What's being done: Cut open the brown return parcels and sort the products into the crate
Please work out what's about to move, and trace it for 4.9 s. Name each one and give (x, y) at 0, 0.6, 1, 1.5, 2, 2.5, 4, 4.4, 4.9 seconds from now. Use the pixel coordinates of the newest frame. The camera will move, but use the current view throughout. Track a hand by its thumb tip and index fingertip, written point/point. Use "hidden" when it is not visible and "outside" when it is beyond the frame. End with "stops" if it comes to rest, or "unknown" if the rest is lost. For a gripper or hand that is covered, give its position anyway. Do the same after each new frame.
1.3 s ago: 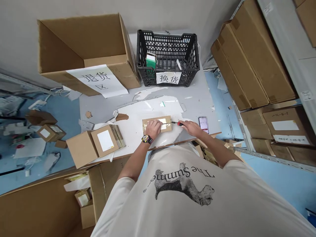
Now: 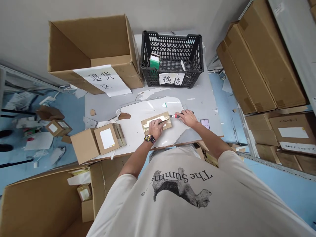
red and black utility knife: (177, 116) (174, 116) (174, 114) (182, 124) (181, 126) (179, 123) (174, 123) (154, 129) (142, 131)
left hand: (161, 126)/(166, 122) (162, 118)/(163, 111) (163, 119)/(164, 114) (161, 127)/(165, 126) (167, 129)/(165, 123) (166, 128)/(165, 124) (157, 132)/(157, 130) (153, 135)/(152, 132) (144, 134)/(145, 130)
right hand: (179, 118)/(175, 113) (177, 118)/(174, 113) (177, 116)/(174, 112) (184, 125)/(179, 123) (182, 125)/(182, 130) (177, 123)/(180, 126) (174, 122)/(173, 125) (152, 128)/(152, 128) (145, 133)/(144, 127)

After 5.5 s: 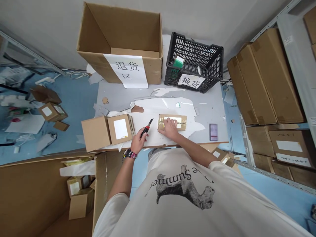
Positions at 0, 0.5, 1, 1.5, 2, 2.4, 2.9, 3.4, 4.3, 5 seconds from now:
red and black utility knife: (146, 129) (150, 130) (154, 131) (155, 132) (154, 134) (157, 132) (158, 133) (161, 135) (157, 140) (155, 135)
left hand: (146, 132)/(147, 128) (150, 133)/(152, 130) (152, 133)/(154, 131) (153, 135)/(155, 134) (155, 135)/(156, 136) (155, 134)/(157, 132) (157, 136)/(159, 136) (162, 137)/(163, 138) (155, 145)/(155, 137) (155, 138)/(154, 130)
right hand: (160, 129)/(162, 124) (160, 129)/(161, 126) (164, 127)/(164, 129) (165, 129)/(164, 129) (166, 128)/(164, 130) (166, 134)/(165, 126) (170, 131)/(166, 128) (170, 129)/(167, 128) (170, 126)/(164, 124) (168, 124)/(163, 121)

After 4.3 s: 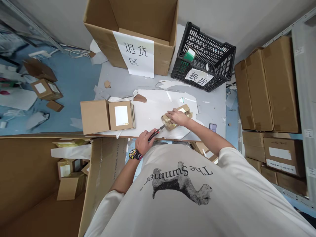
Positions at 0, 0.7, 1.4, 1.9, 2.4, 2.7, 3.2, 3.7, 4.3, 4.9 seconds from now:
small brown taped parcel: (177, 117) (175, 121) (174, 123) (175, 124) (175, 124) (175, 118) (173, 120) (169, 124) (171, 117) (169, 115)
red and black utility knife: (157, 132) (155, 127) (148, 122) (148, 120) (163, 121) (161, 114) (157, 111) (153, 117) (157, 110) (178, 111)
left hand: (154, 136)/(155, 129) (155, 130)/(155, 122) (147, 125)/(147, 117) (150, 124)/(149, 121) (168, 132)/(164, 116) (166, 127)/(163, 111) (166, 111)/(161, 114) (160, 111)/(157, 119) (159, 115)/(158, 110) (169, 124)/(168, 112)
right hand: (171, 120)/(165, 117) (170, 118)/(164, 114) (168, 118)/(164, 116) (168, 129)/(169, 117) (183, 132)/(185, 118) (183, 127)/(185, 112) (184, 121)/(185, 113) (176, 127)/(180, 117) (178, 115)/(183, 109) (176, 112)/(176, 112)

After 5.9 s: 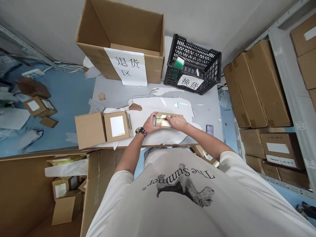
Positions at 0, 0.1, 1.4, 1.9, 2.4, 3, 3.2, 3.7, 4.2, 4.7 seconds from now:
red and black utility knife: (168, 118) (168, 119) (173, 121) (175, 123) (181, 122) (191, 124) (191, 124) (191, 125) (196, 126) (192, 130)
left hand: (162, 127)/(157, 113) (162, 127)/(157, 113) (162, 128)/(159, 113) (164, 128)/(163, 114) stops
right hand: (169, 121)/(167, 119) (169, 121)/(167, 119) (176, 123)/(173, 122) (179, 124)/(177, 123) (181, 124)/(179, 123) (192, 126)/(191, 126) (191, 125)/(191, 127) (193, 126)/(191, 126) (195, 127)/(195, 128) (189, 127)/(191, 131)

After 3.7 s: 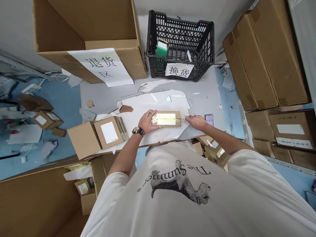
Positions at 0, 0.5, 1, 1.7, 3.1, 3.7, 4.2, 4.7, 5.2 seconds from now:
red and black utility knife: (188, 119) (192, 119) (188, 124) (187, 124) (188, 125) (187, 126) (188, 125) (187, 127) (189, 117)
left hand: (161, 127)/(157, 110) (161, 127)/(157, 111) (160, 126)/(155, 110) (160, 126)/(155, 110) (160, 126)/(154, 110) (159, 125)/(154, 110) (160, 125)/(154, 109) (160, 125)/(155, 110) (163, 126)/(164, 115)
right hand: (189, 120)/(188, 120) (192, 121)/(192, 121) (185, 122)/(187, 125) (184, 122)/(186, 125) (183, 122)/(186, 124) (183, 125)/(187, 127) (184, 122)/(188, 126) (183, 128)/(188, 130) (185, 116)/(188, 118)

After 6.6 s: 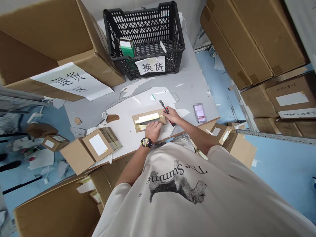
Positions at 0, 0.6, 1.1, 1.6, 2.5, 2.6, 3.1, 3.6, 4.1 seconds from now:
small brown taped parcel: (149, 120) (149, 123) (149, 120) (149, 121) (151, 122) (151, 121) (153, 122) (153, 123) (166, 122)
red and black utility knife: (167, 113) (169, 118) (167, 117) (167, 117) (154, 124) (155, 126) (157, 125) (164, 121) (177, 119)
left hand: (161, 126)/(162, 127) (158, 124)/(162, 116) (154, 112)/(156, 111) (146, 121)/(144, 115) (142, 125)/(141, 118) (142, 123)/(141, 119) (141, 125)/(140, 120) (153, 137)/(152, 129) (162, 132)/(171, 127)
right hand: (161, 115)/(165, 113) (163, 123)/(168, 120) (164, 119)/(167, 119) (164, 119)/(168, 119) (149, 126)/(154, 127) (151, 129)/(156, 129) (155, 127)/(159, 128) (158, 124)/(164, 123) (171, 120)/(175, 119)

